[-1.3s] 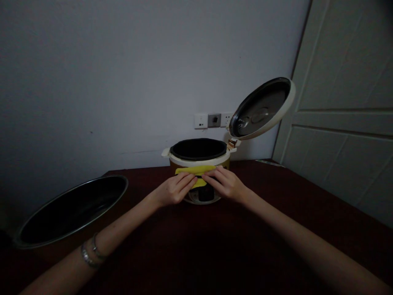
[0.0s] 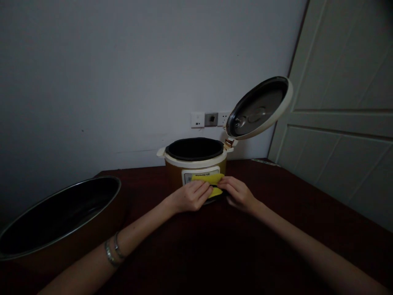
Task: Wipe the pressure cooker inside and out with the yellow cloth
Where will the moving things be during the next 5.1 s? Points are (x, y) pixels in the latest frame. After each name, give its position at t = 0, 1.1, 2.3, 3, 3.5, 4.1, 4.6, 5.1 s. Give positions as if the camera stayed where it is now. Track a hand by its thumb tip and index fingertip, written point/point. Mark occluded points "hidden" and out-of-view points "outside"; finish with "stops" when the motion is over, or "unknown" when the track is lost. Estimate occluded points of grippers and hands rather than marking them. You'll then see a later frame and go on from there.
yellow cloth: (209, 182) (190, 183) (237, 174) (228, 175) (229, 169) (228, 169) (222, 174) (222, 174)
left hand: (208, 194)/(212, 189) (183, 194)/(189, 189) (196, 167)/(198, 163) (194, 175)/(203, 168) stops
right hand: (228, 191)/(217, 189) (202, 192)/(195, 190) (241, 178)/(240, 172) (228, 182)/(225, 170) (230, 169)/(225, 160) (232, 177)/(225, 161) (228, 185)/(220, 168) (228, 184)/(222, 164)

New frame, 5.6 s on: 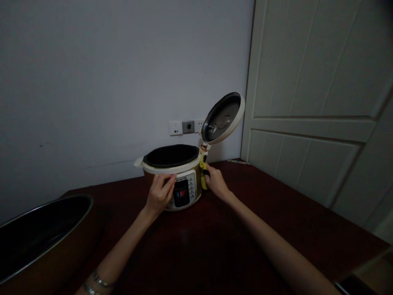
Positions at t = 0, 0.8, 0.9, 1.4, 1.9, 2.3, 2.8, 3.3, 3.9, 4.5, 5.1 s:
yellow cloth: (204, 173) (203, 184) (202, 180) (200, 184) (200, 187) (202, 189) (204, 187) (204, 175) (205, 179) (206, 192) (207, 196)
left hand: (173, 183)/(179, 174) (173, 183)/(179, 173) (173, 183)/(179, 173) (173, 183)/(179, 173) (173, 183)/(178, 174) (172, 183)/(178, 173) (173, 183)/(179, 173) (172, 183)/(178, 173) (172, 183)/(178, 174) (174, 191)/(179, 180) (207, 217)/(210, 217)
right hand: (207, 176)/(199, 166) (204, 183)/(198, 173) (203, 183)/(197, 171) (202, 189)/(196, 173) (202, 189)/(196, 177) (203, 190)/(197, 180) (206, 183)/(200, 179) (206, 174)/(201, 169) (207, 175)/(201, 173) (206, 183)/(204, 185) (206, 187)/(206, 189)

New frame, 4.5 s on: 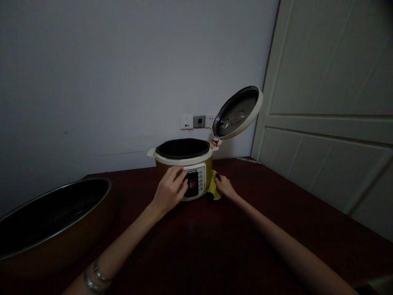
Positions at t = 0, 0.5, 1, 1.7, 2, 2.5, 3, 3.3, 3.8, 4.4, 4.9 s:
yellow cloth: (214, 186) (215, 190) (213, 190) (193, 202) (204, 198) (168, 199) (152, 187) (150, 169) (158, 170) (165, 170) (164, 168)
left hand: (185, 181)/(190, 171) (215, 209)/(218, 209) (208, 194)/(208, 192) (183, 204)/(182, 202) (194, 202)/(194, 202) (161, 190)/(160, 193) (152, 184)/(152, 179) (154, 175)/(152, 167) (158, 176)/(157, 169) (164, 179)/(164, 171) (165, 170)/(163, 165)

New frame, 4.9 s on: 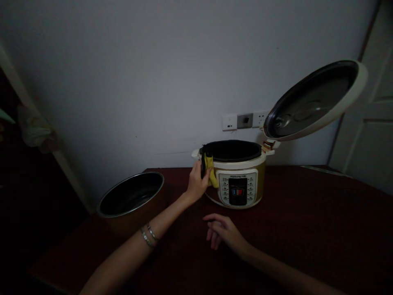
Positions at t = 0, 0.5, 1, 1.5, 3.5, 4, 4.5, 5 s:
yellow cloth: (209, 168) (207, 190) (204, 186) (212, 185) hidden hidden (211, 191) (210, 212)
left hand: (209, 170)/(208, 166) (204, 187)/(203, 184) (198, 180)/(202, 177) (204, 186)/(209, 180) unknown
right hand: (206, 223)/(203, 221) (204, 229)/(200, 228) (204, 231)/(200, 228) (205, 232)/(201, 230) (209, 243)/(199, 237) (209, 242)/(199, 238) (210, 243)/(199, 237) (218, 202)/(210, 197)

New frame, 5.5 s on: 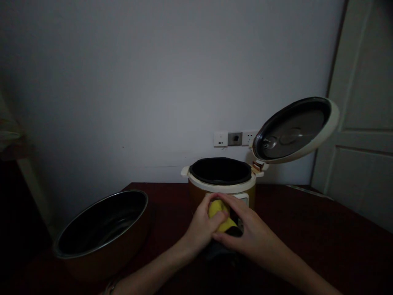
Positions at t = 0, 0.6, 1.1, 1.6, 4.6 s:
yellow cloth: (221, 219) (240, 194) (203, 191) (192, 189) (195, 195)
left hand: (228, 212)/(223, 195) (186, 169)/(187, 169) (184, 169)/(186, 172) (186, 169)/(186, 172) unknown
right hand: (216, 232)/(216, 195) (237, 203)/(236, 181) (208, 195)/(199, 187) (193, 191)/(190, 187) (205, 192)/(199, 196)

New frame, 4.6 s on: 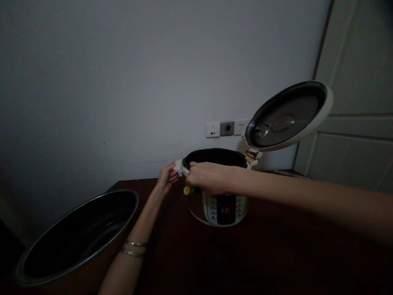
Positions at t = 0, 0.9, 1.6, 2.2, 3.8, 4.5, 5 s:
yellow cloth: (190, 190) (249, 183) (257, 181) (258, 181) (260, 238) stops
pressure cooker lid: (287, 116) (287, 116) (287, 116) (287, 116) (285, 115) (257, 116) (238, 116)
right hand: (202, 186)/(195, 190) (245, 185)/(247, 177) (255, 184)/(254, 179) (255, 180)/(254, 179) (292, 115)/(284, 115) unknown

